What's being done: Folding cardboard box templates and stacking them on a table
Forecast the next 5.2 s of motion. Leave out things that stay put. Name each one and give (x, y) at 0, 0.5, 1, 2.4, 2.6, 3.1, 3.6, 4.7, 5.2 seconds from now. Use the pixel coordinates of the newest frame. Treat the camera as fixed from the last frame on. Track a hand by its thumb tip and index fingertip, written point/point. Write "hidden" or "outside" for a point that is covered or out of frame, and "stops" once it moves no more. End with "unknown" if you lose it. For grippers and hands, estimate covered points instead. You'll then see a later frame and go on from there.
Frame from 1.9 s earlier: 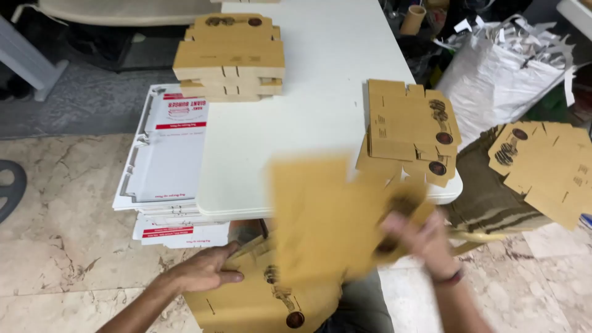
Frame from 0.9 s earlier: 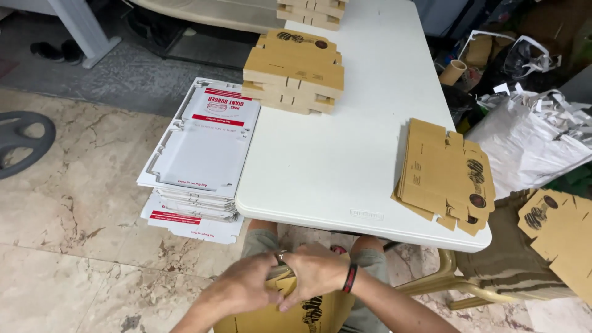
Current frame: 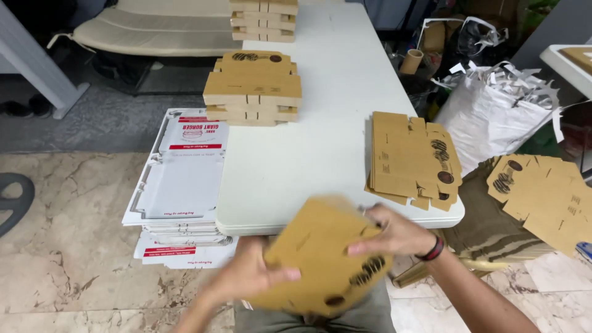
bundle of brown box templates: (319, 259) (295, 154) (289, 159) (300, 161) (296, 157) (257, 51) (259, 75) (256, 74) (260, 98)
tall stack of brown box templates: (253, 87) (253, 87) (253, 87) (253, 87) (253, 87) (253, 87) (253, 87) (255, 74) (260, 102)
left hand: (299, 275)/(301, 250) (282, 144)/(283, 129) (255, 149)/(227, 67) (243, 176)/(233, 151) (240, 164)/(228, 139) (213, 42)/(214, 39) (222, 64)/(214, 66) (283, 36)/(256, 43) (188, 70)/(199, 92)
right hand: (354, 254)/(370, 251) (323, 164)/(329, 141) (336, 156)/(345, 125) (356, 165)/(351, 168) (355, 155)/(356, 145) (300, 35)/(299, 40) (294, 58)/(303, 71) (237, 104)/(239, 109) (316, 94)/(309, 115)

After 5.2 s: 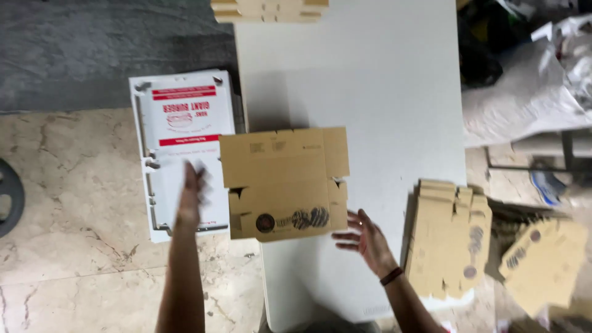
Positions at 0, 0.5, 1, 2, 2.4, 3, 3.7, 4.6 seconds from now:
bundle of brown box templates: (285, 183) (287, 191) (288, 187) (281, 145) (283, 147) (279, 155) (284, 170) (286, 170)
tall stack of brown box templates: (287, 192) (287, 195) (287, 188) (283, 156) (283, 157) (279, 165) (286, 178) (287, 176)
left hand: (185, 164)/(200, 160) (223, 188)/(242, 200) (227, 183)/(234, 201) (223, 187)/(230, 154) (218, 177)/(231, 152) (212, 173)/(230, 155) (226, 191)/(226, 174) (218, 157)/(224, 158)
right hand: (360, 213)/(346, 213) (341, 208)/(330, 207) (345, 198)/(330, 197) (340, 163)/(318, 170) (333, 174)/(311, 180) (331, 181)/(310, 185) (343, 180)/(330, 181) (344, 132)/(329, 139)

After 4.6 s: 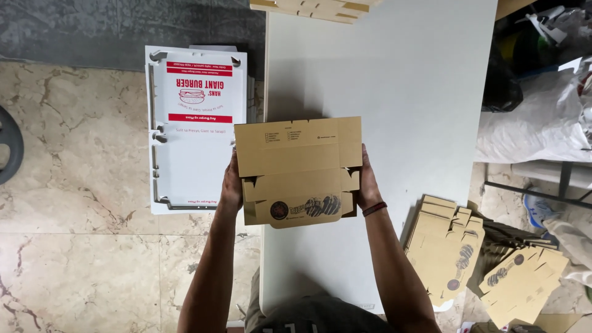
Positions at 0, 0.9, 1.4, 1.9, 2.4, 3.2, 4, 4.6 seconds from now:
bundle of brown box templates: (299, 172) (300, 159) (299, 122) (307, 112) (309, 52) (313, 46) (316, 39) (313, 40)
tall stack of brown box templates: (299, 178) (297, 177) (298, 168) (303, 152) (303, 86) (304, 65) (305, 66) (309, 70)
left hand: (235, 151)/(239, 150) (237, 161)/(235, 141) (243, 118)/(253, 124) (249, 105)/(256, 98) (241, 34)/(250, 42) (239, 63)/(246, 64) (255, 101)/(260, 86) (248, 89)/(254, 85)

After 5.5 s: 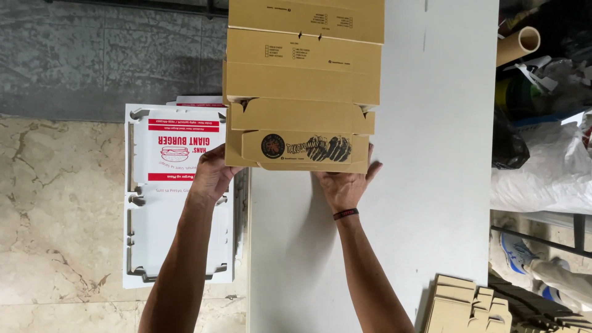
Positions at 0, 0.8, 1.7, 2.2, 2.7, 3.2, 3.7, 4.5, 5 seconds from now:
bundle of brown box templates: (302, 102) (302, 73) (303, 95) stops
tall stack of brown box templates: (300, 113) (300, 84) (303, 126) stops
left hand: (235, 154)/(237, 142) (235, 126)/(238, 119) (256, 297)/(242, 274) (275, 314)/(258, 293) outside outside outside outside outside
right hand: (313, 161)/(349, 139) (307, 144)/(355, 116) (311, 277)/(332, 254) (334, 327)/(339, 297) outside outside outside outside outside

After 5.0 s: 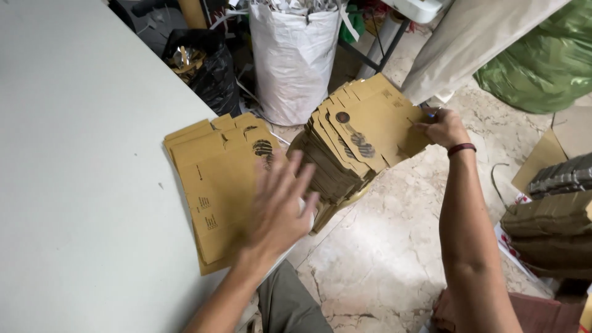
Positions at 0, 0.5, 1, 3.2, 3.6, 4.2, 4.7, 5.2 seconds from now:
loose bunch of brown box templates: (375, 125) (366, 127) (356, 127) (254, 214) (234, 199) (232, 204) stops
thick bundle of brown box templates: hidden hidden hidden (365, 139) (365, 139) (363, 137) (368, 143) (385, 167)
left hand: (315, 190)/(311, 158) (346, 135)/(305, 122) (345, 154)/(311, 131) (188, 226)/(179, 192) (211, 162)/(222, 132) (350, 114)/(320, 95) (343, 129)/(317, 130) (376, 168)/(335, 146)
right hand: (410, 128)/(419, 112) (388, 124)/(401, 124) (377, 126)/(395, 124) (345, 219)/(342, 223) (246, 276)/(250, 297) (370, 178)/(354, 190) (384, 162)/(384, 173) (426, 174)/(418, 169)

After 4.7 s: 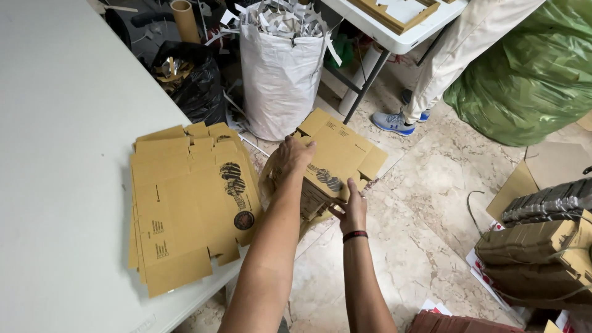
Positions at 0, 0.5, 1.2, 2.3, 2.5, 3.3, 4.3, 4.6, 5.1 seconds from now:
thick bundle of brown box templates: (338, 157) (352, 180) (375, 212) (196, 189) stops
small bundle of brown box templates: hidden (311, 157) (311, 157) (311, 157) (311, 157) (314, 159) (313, 179) (312, 182) (304, 178)
left hand: (315, 142)/(292, 142) (336, 179)/(301, 156) (361, 186)/(337, 179) (140, 208)/(116, 194) (193, 283)/(118, 229) (306, 278)/(286, 242) (315, 201)/(296, 205) (311, 199)/(293, 203) (310, 198)/(290, 201)
right hand: (349, 175)/(351, 187) (391, 190)/(385, 186) (401, 228)/(395, 208) (232, 135)/(260, 134) (329, 130)/(350, 128) (342, 164)/(358, 168) (324, 199)/(337, 213) (352, 173)/(363, 182) (314, 145)/(338, 152)

